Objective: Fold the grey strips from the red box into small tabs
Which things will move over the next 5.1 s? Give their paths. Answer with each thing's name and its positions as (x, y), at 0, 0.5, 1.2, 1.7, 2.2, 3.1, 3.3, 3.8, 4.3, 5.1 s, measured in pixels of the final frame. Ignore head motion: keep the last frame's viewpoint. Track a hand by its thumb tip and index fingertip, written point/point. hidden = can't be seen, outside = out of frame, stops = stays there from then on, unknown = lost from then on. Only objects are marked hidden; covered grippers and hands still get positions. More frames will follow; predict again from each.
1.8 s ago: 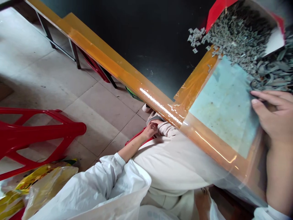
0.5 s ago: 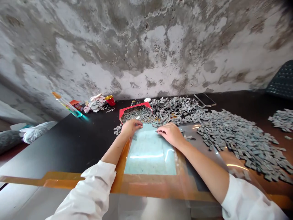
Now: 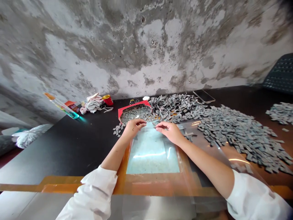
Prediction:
left hand: (146, 124)/(146, 122) (155, 128)/(152, 125) (156, 129)/(155, 124) (156, 128)/(155, 124) (156, 130)/(156, 126) (156, 127)/(154, 124) (155, 126)/(153, 123) (154, 127)/(154, 128) (156, 127)/(154, 128) (156, 126)/(155, 128)
right hand: (157, 129)/(156, 128) (156, 128)/(156, 128) (158, 127)/(158, 128) (158, 126)/(156, 124) (159, 128)/(158, 119) (157, 130)/(157, 128) (158, 129)/(158, 126) (156, 131)/(156, 128) stops

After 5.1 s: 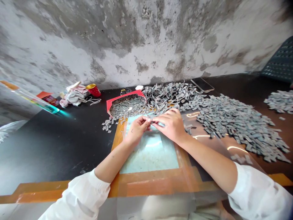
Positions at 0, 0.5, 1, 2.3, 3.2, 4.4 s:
right hand: (154, 122)/(152, 122) (153, 124)/(151, 120) (154, 121)/(155, 115) (153, 124)/(150, 121) (153, 124)/(151, 122) (154, 123)/(155, 116)

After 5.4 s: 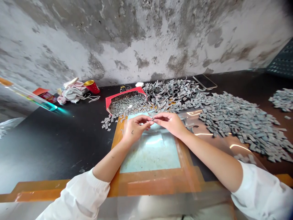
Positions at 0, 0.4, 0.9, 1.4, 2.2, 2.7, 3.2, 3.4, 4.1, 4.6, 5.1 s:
grey fabric strip: hidden hidden hidden hidden hidden (161, 119) (151, 114) (151, 114) (152, 114) (152, 113) (152, 120)
left hand: (154, 122)/(151, 121) (153, 123)/(152, 122) (151, 126)/(151, 124) (153, 124)/(154, 118) (152, 120)/(150, 118) (147, 116)/(146, 114) (137, 115)/(140, 109) (140, 115)/(141, 112) (139, 117)/(138, 116) (141, 115)/(141, 114) (151, 121)/(150, 119)
right hand: (154, 121)/(153, 119) (155, 121)/(153, 120) (155, 124)/(153, 125) (157, 118)/(155, 118) (153, 121)/(152, 119) (168, 112)/(168, 114) (157, 122)/(155, 117) (156, 123)/(155, 118) (159, 116)/(157, 116) (157, 118)/(155, 113) (154, 122)/(154, 121)

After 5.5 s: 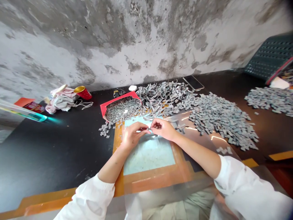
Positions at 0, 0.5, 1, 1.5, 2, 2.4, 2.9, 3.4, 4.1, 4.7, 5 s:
left hand: (149, 131)/(148, 128) (149, 128)/(149, 127) (149, 126)/(146, 121) (145, 125)/(146, 123) (149, 129)/(147, 129) (150, 130)/(146, 128) (149, 131)/(145, 128) (150, 133)/(149, 122) (149, 130)/(149, 128) (148, 130)/(147, 130) (150, 131)/(147, 132)
right hand: (151, 130)/(152, 129) (150, 129)/(151, 127) (150, 129)/(149, 126) (150, 128)/(148, 125) (151, 129)/(147, 126) (150, 131)/(147, 129) (150, 131)/(147, 128) (150, 129)/(149, 123) (151, 128)/(150, 124) (150, 132)/(147, 130) (150, 131)/(147, 129)

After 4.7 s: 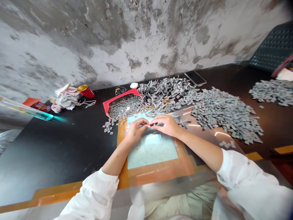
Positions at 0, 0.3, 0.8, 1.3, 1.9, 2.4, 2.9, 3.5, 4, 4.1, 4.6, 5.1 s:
grey fabric strip: (150, 125) (151, 125) (151, 121) (152, 123) (153, 123) (152, 121) (152, 122) (152, 118) (152, 120) stops
left hand: (150, 125)/(149, 126) (152, 127)/(150, 127) (149, 121)/(149, 121) (152, 125)/(151, 125) (152, 124)/(150, 125) (151, 123)/(150, 124) (152, 124)/(151, 125) (150, 121)/(149, 121) (150, 121)/(150, 121) (151, 123)/(151, 120) (153, 123)/(151, 124) (153, 124)/(151, 122)
right hand: (152, 127)/(149, 125) (152, 126)/(149, 125) (153, 122)/(152, 120) (153, 124)/(152, 121) (153, 123)/(151, 122) (153, 122)/(150, 120) (153, 123)/(150, 122) (155, 119)/(153, 114) (154, 122)/(153, 122) (155, 122)/(154, 123) (155, 123)/(155, 123) (153, 121)/(152, 121)

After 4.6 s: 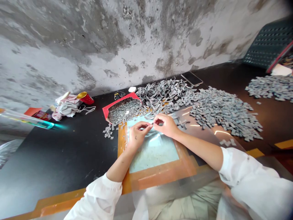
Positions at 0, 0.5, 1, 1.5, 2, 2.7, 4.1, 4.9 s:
grey fabric strip: hidden hidden hidden hidden hidden (157, 119) (152, 122) (149, 120)
left hand: (152, 126)/(151, 126) (152, 126)/(150, 125) (150, 129)/(149, 129) (152, 129)/(151, 126) (153, 131)/(150, 126) (136, 121)/(138, 118) (148, 123)/(147, 121) (148, 124)/(149, 122)
right hand: (154, 125)/(154, 125) (152, 124)/(151, 123) (151, 128)/(150, 127) (152, 124)/(152, 124) (153, 126)/(153, 126) (187, 122)/(182, 118) (153, 119)/(151, 118) (151, 121)/(149, 118)

